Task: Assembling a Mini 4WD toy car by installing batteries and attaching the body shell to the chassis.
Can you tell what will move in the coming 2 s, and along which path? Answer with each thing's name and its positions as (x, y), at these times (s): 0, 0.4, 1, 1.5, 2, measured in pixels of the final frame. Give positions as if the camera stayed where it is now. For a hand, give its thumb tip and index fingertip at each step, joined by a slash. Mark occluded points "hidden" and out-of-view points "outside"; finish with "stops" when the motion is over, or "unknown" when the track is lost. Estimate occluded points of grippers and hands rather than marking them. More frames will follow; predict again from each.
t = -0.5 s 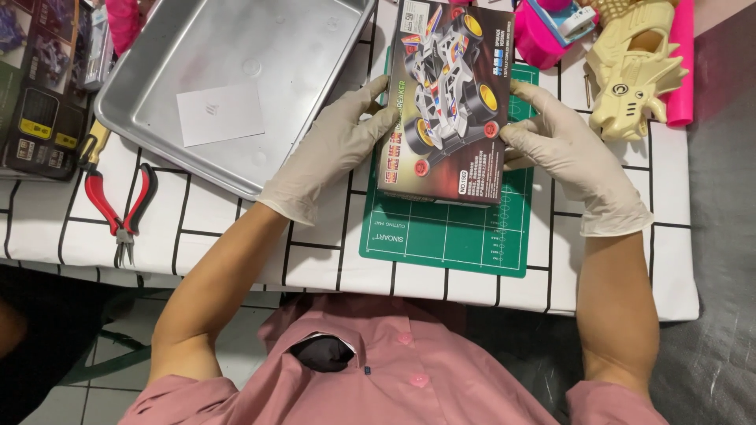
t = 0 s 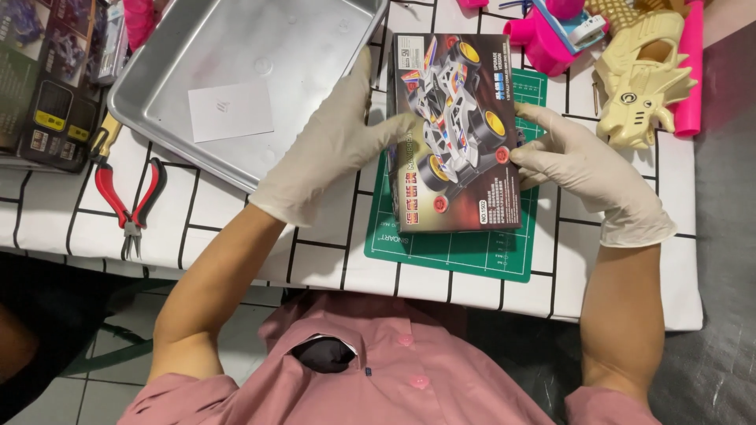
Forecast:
left hand: (428, 116)/(405, 56) (450, 45)/(397, 56) (440, 63)/(410, 54) (453, 53)/(420, 42) (447, 53)/(422, 8)

